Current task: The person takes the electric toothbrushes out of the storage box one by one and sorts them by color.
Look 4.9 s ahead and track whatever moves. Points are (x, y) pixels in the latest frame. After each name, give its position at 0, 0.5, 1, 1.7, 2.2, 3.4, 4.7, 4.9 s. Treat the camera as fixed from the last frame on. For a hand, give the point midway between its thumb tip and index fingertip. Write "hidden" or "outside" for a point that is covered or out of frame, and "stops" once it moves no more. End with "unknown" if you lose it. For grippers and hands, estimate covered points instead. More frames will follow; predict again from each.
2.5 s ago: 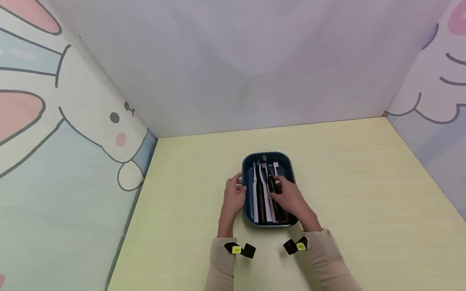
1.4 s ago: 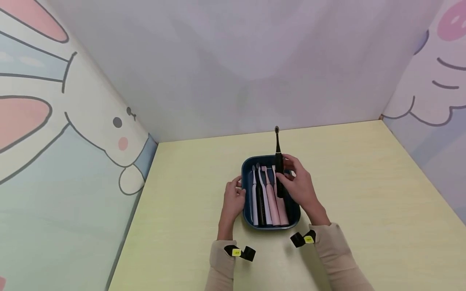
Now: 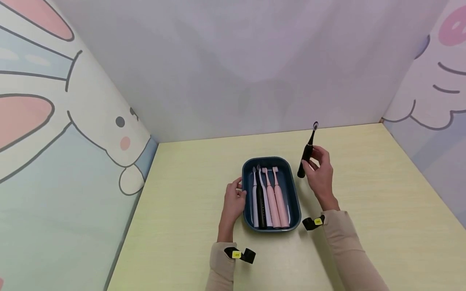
right hand: (311, 154) (311, 157) (310, 160) (310, 163) (313, 164) (290, 175) (259, 196) (257, 196)

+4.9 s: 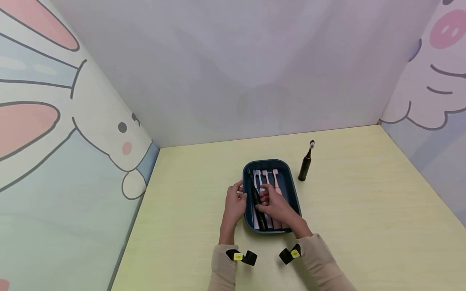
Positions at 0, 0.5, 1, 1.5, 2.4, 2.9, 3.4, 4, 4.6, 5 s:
black electric toothbrush: (257, 201) (255, 201) (258, 201) (257, 200) (261, 196) (264, 189) (271, 181) (288, 172) (307, 167) (319, 166)
right hand: (259, 197) (255, 198) (256, 198) (255, 197) (259, 192) (263, 185) (272, 178) (290, 171) (310, 167) (324, 166)

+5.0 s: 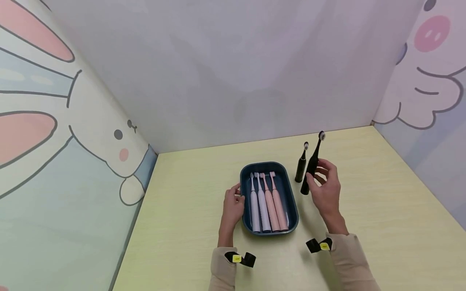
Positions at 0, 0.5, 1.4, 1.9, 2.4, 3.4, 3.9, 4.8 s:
right hand: (316, 167) (321, 168) (321, 164) (319, 164) (319, 166) (324, 167) (324, 172) (282, 182)

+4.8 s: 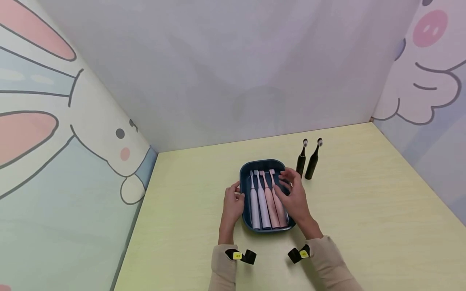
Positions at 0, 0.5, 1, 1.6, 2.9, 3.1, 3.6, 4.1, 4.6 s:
white electric toothbrush: (254, 201) (254, 201) (254, 201) (253, 200) (249, 202) (249, 202) (250, 198) (252, 190) (257, 184)
right hand: (281, 179) (264, 185) (258, 192) (253, 195) (247, 195) (246, 196) (248, 194) (251, 186) (256, 181)

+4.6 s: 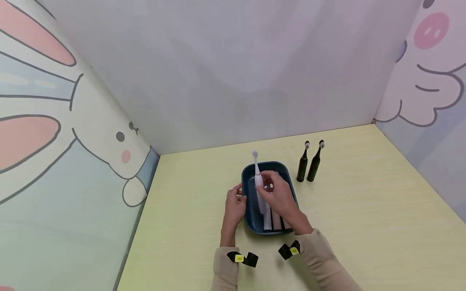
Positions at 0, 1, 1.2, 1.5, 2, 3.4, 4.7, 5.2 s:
white electric toothbrush: (259, 185) (283, 173) (291, 172) (301, 169) (309, 172) (304, 179) stops
right hand: (259, 182) (286, 171) (294, 169) (304, 167) (313, 171) (307, 180) (306, 182) (315, 184)

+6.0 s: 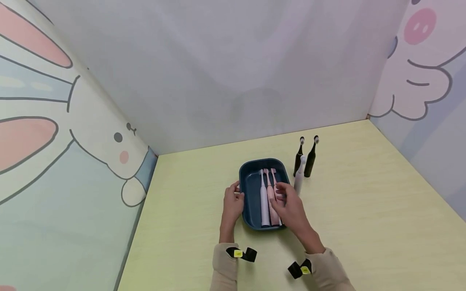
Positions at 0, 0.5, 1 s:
right hand: (275, 193) (264, 198) (256, 199)

